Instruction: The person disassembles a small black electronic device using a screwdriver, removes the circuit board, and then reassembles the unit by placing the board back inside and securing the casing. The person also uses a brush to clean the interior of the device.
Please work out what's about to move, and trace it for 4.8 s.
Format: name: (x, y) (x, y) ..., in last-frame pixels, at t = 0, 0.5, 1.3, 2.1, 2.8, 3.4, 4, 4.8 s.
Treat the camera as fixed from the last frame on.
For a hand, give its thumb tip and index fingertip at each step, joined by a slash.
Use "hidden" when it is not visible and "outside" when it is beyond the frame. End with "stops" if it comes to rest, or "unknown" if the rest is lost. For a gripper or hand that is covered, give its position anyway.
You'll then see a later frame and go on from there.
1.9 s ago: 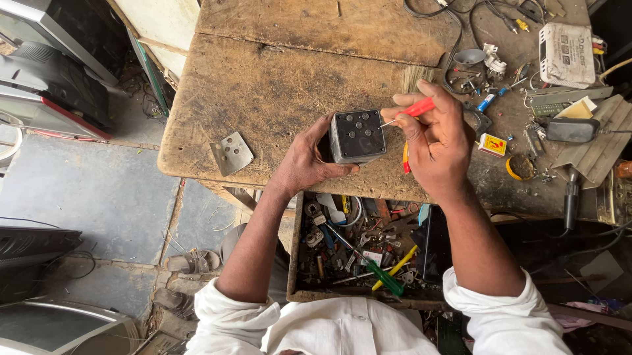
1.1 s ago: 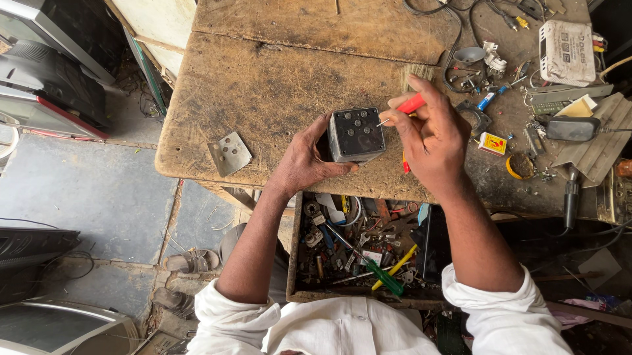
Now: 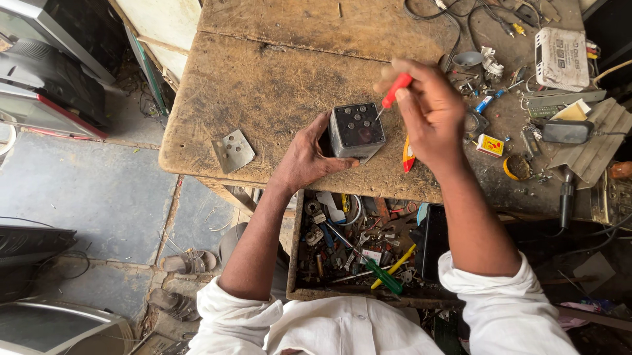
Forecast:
red-handled screwdriver: (393, 94) (397, 94) (404, 94) (384, 120) (401, 115) (479, 138) (389, 165) (416, 185)
dark grey speaker casing: (352, 139) (351, 141) (350, 141) (350, 140) (351, 139) (350, 140) (347, 147) (358, 152)
black end panel with green circuit board: (358, 125) (358, 127) (357, 127) (357, 126) (358, 126) (358, 129) (371, 164) (395, 179)
left hand: (361, 165)/(335, 105) (355, 171)/(336, 114) (356, 171)/(338, 114) (356, 169)/(340, 114) (360, 168)/(342, 111) (359, 172)/(345, 119) (352, 186)/(345, 139) (351, 187)/(360, 143)
right hand: (401, 93)/(397, 71) (398, 94)/(397, 65) (406, 99)/(414, 63) (380, 123)/(383, 117) (391, 116)/(398, 117) (460, 134)/(470, 131) (348, 185)/(389, 140) (382, 202)/(402, 161)

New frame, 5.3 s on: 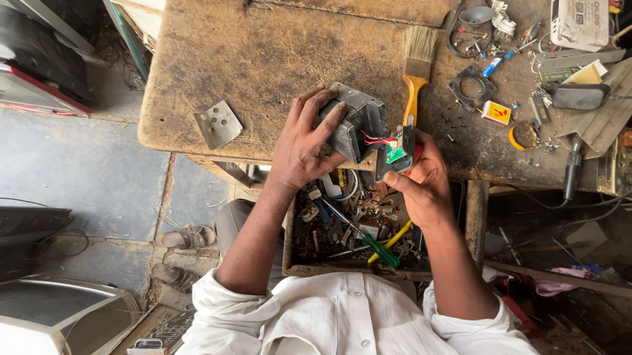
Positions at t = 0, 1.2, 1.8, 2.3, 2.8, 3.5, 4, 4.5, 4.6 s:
red-handled screwdriver: (417, 154) hidden hidden hidden (408, 168) (406, 167) hidden hidden hidden
black end panel with green circuit board: (395, 154) (387, 162) (387, 162) (384, 164) (383, 164) (382, 161) (382, 158) stops
right hand: (391, 177)/(403, 130) (396, 184)/(392, 138) (396, 185)/(394, 127) (380, 192)/(402, 130) (359, 185)/(406, 139) (361, 182)/(405, 136) (384, 183)/(397, 127) (392, 177)/(398, 130) (392, 177)/(397, 130)

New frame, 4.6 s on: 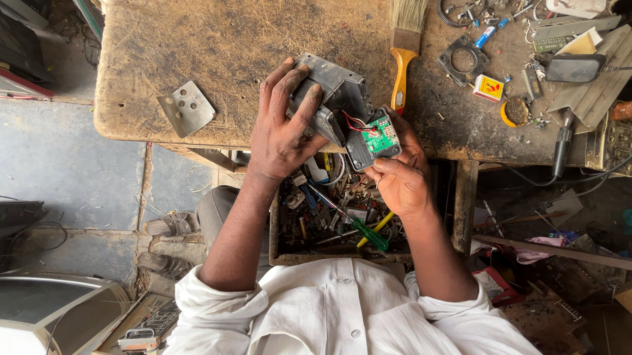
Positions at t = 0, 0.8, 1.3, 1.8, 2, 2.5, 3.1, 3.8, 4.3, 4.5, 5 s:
red-handled screwdriver: hidden hidden hidden hidden hidden (386, 164) (386, 163) (380, 176) (390, 164) (393, 160) (402, 150)
black end panel with green circuit board: (373, 140) (374, 141) (374, 142) (374, 141) (373, 143) (371, 142) (372, 141) (355, 154) (360, 154) (362, 152) (368, 150)
left hand: (335, 143)/(322, 87) (336, 144)/(323, 88) (336, 140)/(322, 85) (333, 136)/(317, 79) (330, 135)/(315, 80) (332, 135)/(300, 75) (334, 139)/(304, 75) (333, 140)/(302, 62) (337, 145)/(309, 75) (340, 141)/(311, 79) (334, 143)/(316, 82)
right hand: (381, 164)/(386, 111) (383, 162)/(387, 113) (383, 164)/(387, 112) (378, 166)/(390, 111) (377, 167)/(391, 112) (367, 174)/(390, 115) (368, 172)/(392, 114) (341, 180)/(376, 114) (355, 165)/(379, 117) (358, 162)/(379, 118) (371, 158)/(397, 114)

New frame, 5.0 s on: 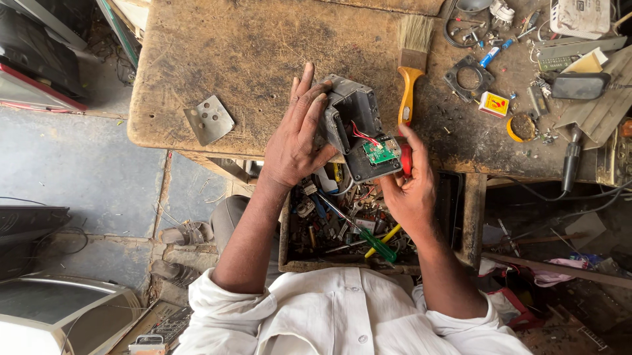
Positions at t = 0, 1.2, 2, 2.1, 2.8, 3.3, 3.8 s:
red-handled screwdriver: (406, 160) (425, 123) hidden hidden hidden hidden hidden
black end panel with green circuit board: (374, 159) (357, 147) (377, 157) (376, 159) (367, 163) stops
left hand: (342, 152)/(327, 95) (343, 146)/(302, 99) (343, 144)/(327, 93) (338, 146)/(328, 95) (331, 151)/(336, 100) (337, 147)/(339, 104) (334, 146)/(339, 105)
right hand: (378, 167)/(401, 126) (423, 170)/(444, 150) (428, 184)/(440, 168) (417, 186)/(428, 170) (362, 222)/(365, 210) stops

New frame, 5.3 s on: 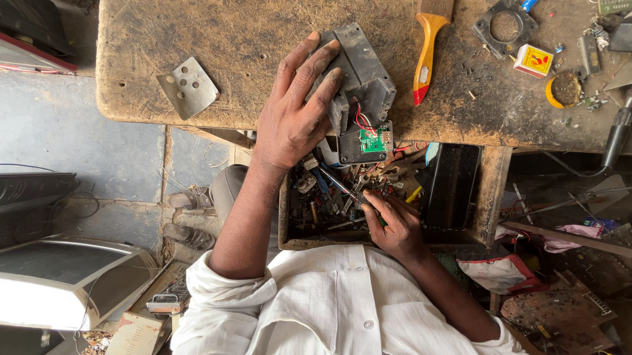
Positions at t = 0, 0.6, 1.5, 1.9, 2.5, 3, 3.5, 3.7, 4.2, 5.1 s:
right hand: (365, 205)/(366, 191) (365, 204)/(367, 192) (365, 203)/(367, 190) (374, 194)/(396, 176) (380, 163)/(389, 144) (387, 169)/(405, 151) (376, 170)/(408, 145) (373, 170)/(411, 142) (368, 171)/(408, 137) (378, 169)/(399, 135)

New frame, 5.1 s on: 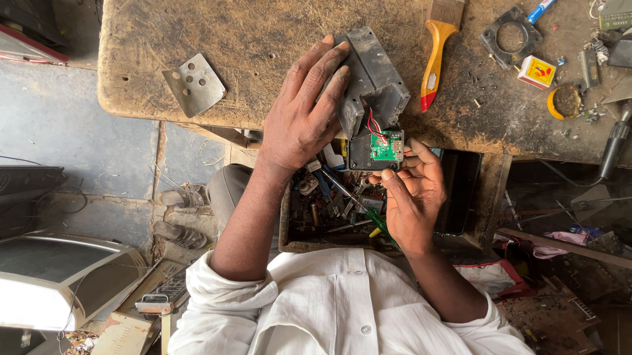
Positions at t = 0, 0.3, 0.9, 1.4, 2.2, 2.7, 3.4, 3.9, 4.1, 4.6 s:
dark grey speaker casing: (371, 79) (373, 77) (356, 84) (356, 86) (350, 88) (335, 75) (331, 90) stops
black end panel with green circuit board: (376, 150) (377, 148) (365, 150) (363, 151) (383, 148) (385, 112) (359, 61) (366, 38) (369, 30) (382, 53)
left hand: (347, 111)/(348, 69) (342, 117)/(344, 62) (326, 124)/(324, 44) (329, 128)/(321, 44) (343, 130)/(307, 67) (342, 123)/(287, 50) (319, 84)/(300, 28) (308, 77)/(297, 31) (312, 77)/(298, 30) (344, 122)/(296, 36)
right hand: (387, 174)/(409, 140) (389, 175)/(408, 144) (391, 183)/(404, 157) (390, 184)/(400, 160) (408, 172)/(424, 149) (385, 177)/(420, 146) (363, 111)/(410, 54) (381, 70)/(394, 55) (386, 58)/(392, 47) (385, 75)/(400, 44)

